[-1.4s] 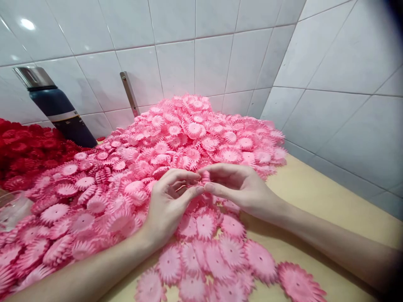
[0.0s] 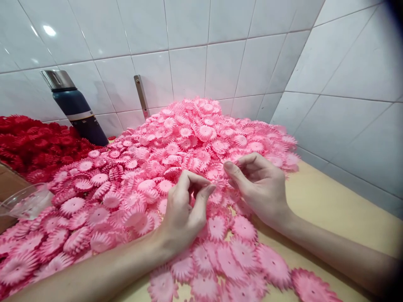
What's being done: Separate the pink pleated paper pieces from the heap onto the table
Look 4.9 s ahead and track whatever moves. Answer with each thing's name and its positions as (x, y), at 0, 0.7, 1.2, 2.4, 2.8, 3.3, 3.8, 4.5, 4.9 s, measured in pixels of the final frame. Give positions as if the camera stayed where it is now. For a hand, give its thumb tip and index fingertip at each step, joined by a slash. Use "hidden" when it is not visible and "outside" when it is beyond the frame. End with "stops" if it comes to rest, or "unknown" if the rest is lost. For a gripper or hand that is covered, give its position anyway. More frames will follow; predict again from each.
thin pink pleated paper stack: (213, 185) (207, 179) (203, 176) (219, 185) (219, 193) (208, 178) (205, 176) (217, 188) hidden
left hand: (210, 187)/(209, 185) (213, 190)/(206, 215) (202, 177)/(203, 175) (222, 189)/(214, 182) (228, 199)/(224, 200) (206, 181)/(208, 186) (205, 181)/(208, 183) (218, 191)/(219, 196) (197, 178)/(195, 161)
right hand: (224, 166)/(234, 170) (257, 139)/(270, 152) (223, 171)/(230, 171) (217, 184)/(232, 182) (216, 194)/(233, 188) (223, 169)/(236, 168) (222, 173)/(233, 168) (233, 164)/(234, 162) (235, 164)/(236, 150)

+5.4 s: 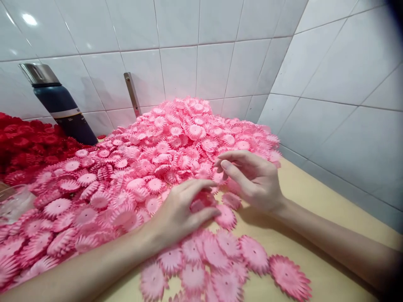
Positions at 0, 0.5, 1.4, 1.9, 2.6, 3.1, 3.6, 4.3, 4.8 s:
dark pink pleated paper stack: (290, 277) (290, 277) (308, 278) (265, 236) stops
pink pleated paper stack: (225, 217) (218, 211) (190, 171) (197, 180) (203, 179) (202, 182) (206, 183) (204, 186) (202, 182)
left hand: (220, 209)/(220, 187) (199, 184)/(202, 179) (199, 182)/(193, 160) (205, 192)/(199, 158) (205, 188)/(204, 172) (205, 187)/(209, 177) (207, 192)/(204, 179) (208, 197)/(207, 174) (206, 191)/(203, 170)
right hand: (224, 164)/(219, 163) (225, 221)/(221, 212) (286, 264)/(281, 257) (225, 206)/(230, 202) (210, 183)/(209, 194) (208, 184)/(201, 190) (214, 186)/(211, 192) (212, 189)/(208, 190) (211, 186)/(207, 187)

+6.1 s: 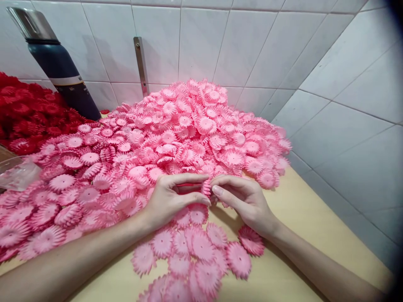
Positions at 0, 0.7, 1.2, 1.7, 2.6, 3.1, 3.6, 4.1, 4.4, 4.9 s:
dark pink pleated paper stack: (251, 240) (251, 240) (251, 240) (251, 240) (251, 240) (251, 240) (251, 240) (251, 240) (251, 240) (227, 207)
pink pleated paper stack: (207, 188) (205, 192) (200, 174) (188, 162) (195, 157) (196, 181) (201, 178) (204, 179) (205, 183) (213, 242)
pink pleated paper piece: (217, 235) (217, 235) (217, 235) (217, 224) hidden hidden hidden hidden hidden hidden
left hand: (211, 200)/(211, 177) (208, 199)/(209, 183) (203, 184)/(200, 169) (193, 170)/(187, 154) (202, 177)/(190, 143) (209, 198)/(200, 172) (204, 192)/(201, 173) (206, 193)/(203, 172) (208, 197)/(206, 175) (225, 230)/(222, 204)
right hand: (213, 190)/(209, 194) (211, 195)/(209, 200) (215, 198)/(213, 194) (166, 295)/(168, 285) (182, 155)/(178, 151) (143, 80)/(161, 32) (212, 111)/(208, 100) (222, 186)/(219, 186) (227, 215)/(230, 212) (226, 204)/(229, 197)

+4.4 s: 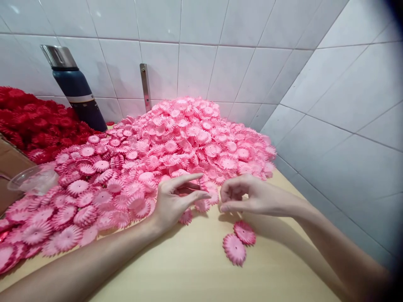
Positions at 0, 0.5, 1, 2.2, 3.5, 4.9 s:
dark pink pleated paper stack: (244, 232) (224, 202) (208, 192) (204, 187) (204, 184) (205, 180)
pink pleated paper stack: (205, 184) (214, 234) stops
left hand: (208, 194)/(205, 176) (223, 220)/(219, 200) (209, 196)/(207, 186) (205, 183)/(200, 184) (206, 187)/(203, 192) (208, 187)/(203, 203)
right hand: (224, 208)/(227, 207) (223, 199)/(225, 194) (216, 192)/(219, 186) (209, 190)/(211, 181) (204, 187)/(208, 181) (206, 182)/(209, 184)

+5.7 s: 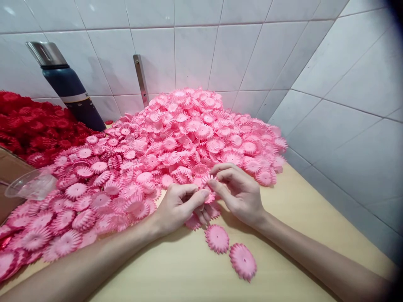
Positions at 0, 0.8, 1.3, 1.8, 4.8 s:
left hand: (212, 191)/(202, 212) (210, 191)/(200, 206) (202, 183)/(201, 201) (201, 181)/(203, 189) unknown

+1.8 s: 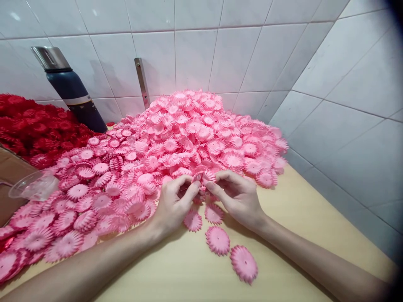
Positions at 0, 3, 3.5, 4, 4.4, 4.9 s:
right hand: (208, 185)/(211, 186) (213, 182)/(216, 188) (213, 181)/(215, 187) (213, 182)/(215, 188) (217, 184)/(210, 189) (224, 178)/(215, 188)

